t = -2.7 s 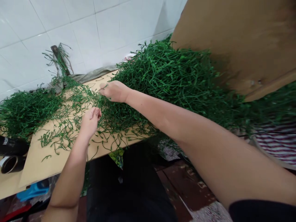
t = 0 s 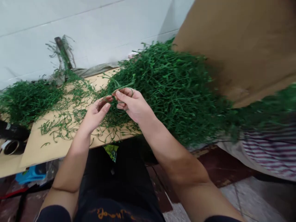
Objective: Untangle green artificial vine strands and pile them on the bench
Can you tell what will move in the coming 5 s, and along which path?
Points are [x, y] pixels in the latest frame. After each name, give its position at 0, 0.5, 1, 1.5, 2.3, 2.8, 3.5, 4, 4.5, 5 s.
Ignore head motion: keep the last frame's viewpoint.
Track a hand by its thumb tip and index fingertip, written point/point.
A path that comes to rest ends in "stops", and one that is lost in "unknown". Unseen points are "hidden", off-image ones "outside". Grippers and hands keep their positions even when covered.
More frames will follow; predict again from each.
green artificial vine strand: [119, 90] [65, 147] [34, 185] hidden hidden hidden hidden hidden hidden hidden
green artificial vine sprig: hidden hidden hidden hidden [95, 107] [115, 95] [104, 73] [110, 80] [120, 63] [97, 71]
left hand: [110, 104]/[110, 97] [61, 154]/[62, 153] [33, 186]/[32, 192] [59, 133]/[57, 128] [90, 113]/[92, 114] [97, 116]/[102, 120] [103, 109]/[92, 97] [110, 108]/[109, 117] [112, 116]/[113, 126] [105, 101]/[101, 91]
right hand: [112, 91]/[116, 96] [64, 156]/[66, 155] [77, 144]/[77, 135] [91, 131]/[90, 126] [92, 107]/[97, 117] [115, 92]/[114, 95] [103, 83]/[107, 86] [111, 69]/[110, 80] [120, 51]/[116, 66] [99, 78]/[103, 81]

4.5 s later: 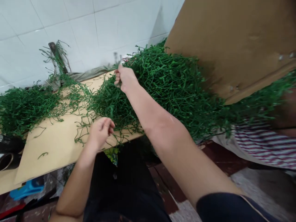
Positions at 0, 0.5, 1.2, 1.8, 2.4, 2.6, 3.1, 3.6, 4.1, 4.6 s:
green artificial vine sprig: [117, 68] [95, 77] [122, 58] [116, 68] [115, 93] [117, 101] [117, 104] [118, 119] hidden hidden
left hand: [114, 121]/[115, 131] [105, 106]/[100, 96] [106, 113]/[111, 120] [117, 115]/[116, 124] [107, 107]/[103, 101] [122, 111]/[122, 113] [121, 116]/[121, 125] [121, 125]/[123, 131] [100, 122]/[95, 113] [114, 126]/[116, 132]
right hand: [116, 56]/[113, 71] [97, 83]/[102, 86] [113, 67]/[115, 74] [113, 70]/[115, 78] [115, 94]/[119, 108] [116, 104]/[124, 115] [123, 98]/[130, 106] [114, 114]/[117, 118] [111, 113]/[113, 114] [110, 102]/[114, 104]

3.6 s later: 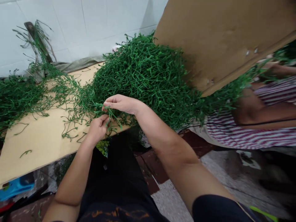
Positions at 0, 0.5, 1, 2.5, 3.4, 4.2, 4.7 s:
green artificial vine sprig: hidden [94, 102] [95, 98] [97, 91] [97, 84] [98, 85] [94, 85]
left hand: [110, 118]/[112, 124] [88, 115]/[82, 106] [102, 119]/[104, 125] [100, 104]/[103, 114] [103, 94]/[103, 106] [105, 92]/[107, 101] [99, 99]/[100, 111]
right hand: [102, 106]/[105, 111] [99, 106]/[102, 107] [98, 95]/[102, 97] [94, 79]/[97, 82] [96, 75]/[100, 77] [97, 74]/[102, 76] [92, 74]/[95, 77]

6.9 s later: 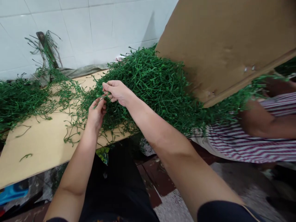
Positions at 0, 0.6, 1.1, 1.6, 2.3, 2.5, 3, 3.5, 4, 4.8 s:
green artificial vine sprig: [103, 96] [98, 98] [108, 95] [106, 99] [112, 99] [116, 95] [120, 99] [107, 98] [106, 97] [100, 97]
left hand: [105, 98]/[103, 99] [86, 89]/[91, 95] [63, 91]/[69, 99] [112, 102]/[108, 105] [69, 91]/[72, 100] [93, 99]/[90, 103] [103, 107]/[104, 106] [92, 99]/[92, 99] [79, 110]/[78, 103] [84, 92]/[89, 94]
right hand: [101, 84]/[105, 90] [101, 87]/[106, 99] [118, 91]/[119, 101] [108, 104]/[112, 102] [128, 95]/[128, 109] [130, 87]/[130, 101] [134, 105]/[137, 100] [120, 98]/[122, 104] [113, 93]/[117, 96] [102, 97]/[105, 104]

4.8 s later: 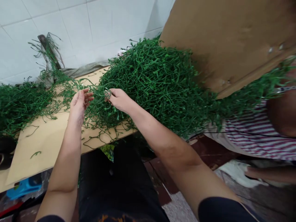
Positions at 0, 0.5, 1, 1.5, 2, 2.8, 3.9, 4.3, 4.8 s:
green artificial vine sprig: [101, 95] [97, 97] [107, 87] [97, 95] [94, 99] hidden hidden hidden hidden
green artificial vine sprig: hidden hidden hidden hidden hidden [104, 94] [89, 97] [95, 97] [101, 89]
left hand: [84, 91]/[90, 92] [94, 99]/[94, 102] [91, 115]/[92, 127] [97, 104]/[94, 101] [88, 101]/[90, 105] [101, 125]/[102, 134] [81, 102]/[87, 104] [90, 105]/[92, 107] [75, 104]/[77, 105]
right hand: [103, 94]/[106, 101] [100, 95]/[104, 101] [111, 82]/[110, 90] [100, 90]/[104, 96] [99, 98]/[105, 101] [103, 88]/[106, 94] [92, 101]/[96, 108] [96, 98]/[98, 104] [95, 101]/[98, 108]

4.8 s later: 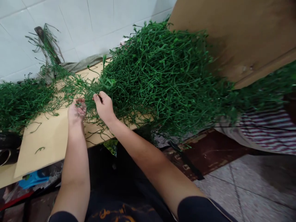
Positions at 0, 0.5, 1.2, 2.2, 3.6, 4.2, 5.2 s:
green artificial vine sprig: [101, 83] [93, 90] [97, 72] [95, 90] [92, 96] [90, 96] [95, 93]
left hand: [75, 100]/[78, 101] [88, 97]/[92, 99] [73, 95]/[78, 96] [75, 91]/[85, 94] [81, 94]/[84, 98] [74, 92]/[77, 96] unknown

